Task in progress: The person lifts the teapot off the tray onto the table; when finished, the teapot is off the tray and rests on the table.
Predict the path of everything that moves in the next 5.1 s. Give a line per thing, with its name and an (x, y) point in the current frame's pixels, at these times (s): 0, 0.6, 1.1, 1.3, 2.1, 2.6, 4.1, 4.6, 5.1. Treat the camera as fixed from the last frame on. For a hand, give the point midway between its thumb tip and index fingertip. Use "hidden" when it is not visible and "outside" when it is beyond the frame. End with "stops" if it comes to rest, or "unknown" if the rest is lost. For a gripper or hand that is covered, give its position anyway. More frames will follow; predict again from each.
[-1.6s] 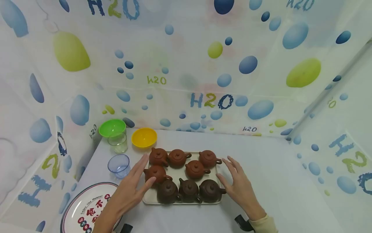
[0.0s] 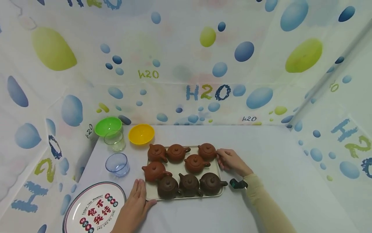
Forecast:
reddish-brown clay teapot: (207, 151) (207, 152) (210, 152) (213, 152) (247, 147) (270, 139) hidden hidden (279, 134)
right hand: (213, 155) (213, 156) (216, 156) (219, 156) (250, 152) (270, 145) unknown

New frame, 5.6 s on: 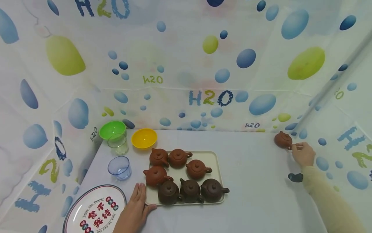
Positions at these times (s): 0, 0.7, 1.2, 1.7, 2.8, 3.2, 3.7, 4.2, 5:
reddish-brown clay teapot: (196, 169) (196, 169) (196, 169) (196, 169) (197, 166) (197, 166) (199, 162) (212, 156) (236, 150)
right hand: (290, 145) (262, 143) (231, 148) (211, 161) (202, 169) (202, 169) (204, 165) (216, 161) (239, 155)

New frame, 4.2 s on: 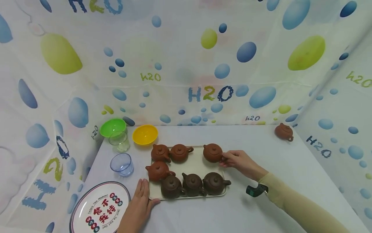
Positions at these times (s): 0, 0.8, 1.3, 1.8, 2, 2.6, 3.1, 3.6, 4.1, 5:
reddish-brown clay teapot: (213, 153) (238, 147) (253, 140) (265, 132) (269, 129) stops
right hand: (216, 157) (240, 152) (254, 144) (265, 135) (268, 131) (267, 133) (267, 134) (269, 134) (270, 138) (244, 153)

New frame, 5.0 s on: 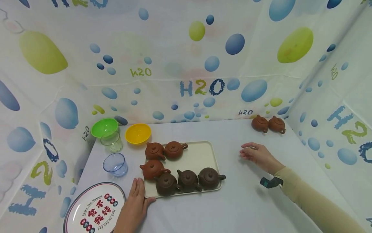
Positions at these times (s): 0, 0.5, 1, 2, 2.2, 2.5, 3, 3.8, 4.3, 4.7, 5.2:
dark brown clay teapot: (209, 178) (209, 178) (209, 178) (208, 178) (208, 178) (208, 178) (209, 175) (221, 160) (229, 152) (236, 146) (243, 136)
right hand: (238, 147) (222, 164) (216, 177) (216, 181) (217, 182) (216, 181) (217, 178) (226, 166) (232, 158) (238, 150) (244, 140)

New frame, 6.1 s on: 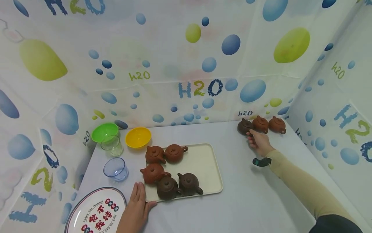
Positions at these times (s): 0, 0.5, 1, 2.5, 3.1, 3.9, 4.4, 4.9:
right hand: (244, 131) (244, 131) (245, 132) (243, 141) (212, 171) (192, 192) stops

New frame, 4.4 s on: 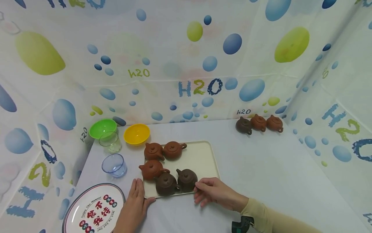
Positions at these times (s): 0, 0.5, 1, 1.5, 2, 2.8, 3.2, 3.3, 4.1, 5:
dark brown clay teapot: (187, 179) (187, 180) (187, 180) (189, 177) (195, 173) (225, 169) (245, 160) (247, 159) (262, 137) (258, 134)
right hand: (189, 189) (189, 189) (190, 190) (194, 188) (202, 183) (230, 178) (248, 171) (251, 170) (263, 145) (260, 140)

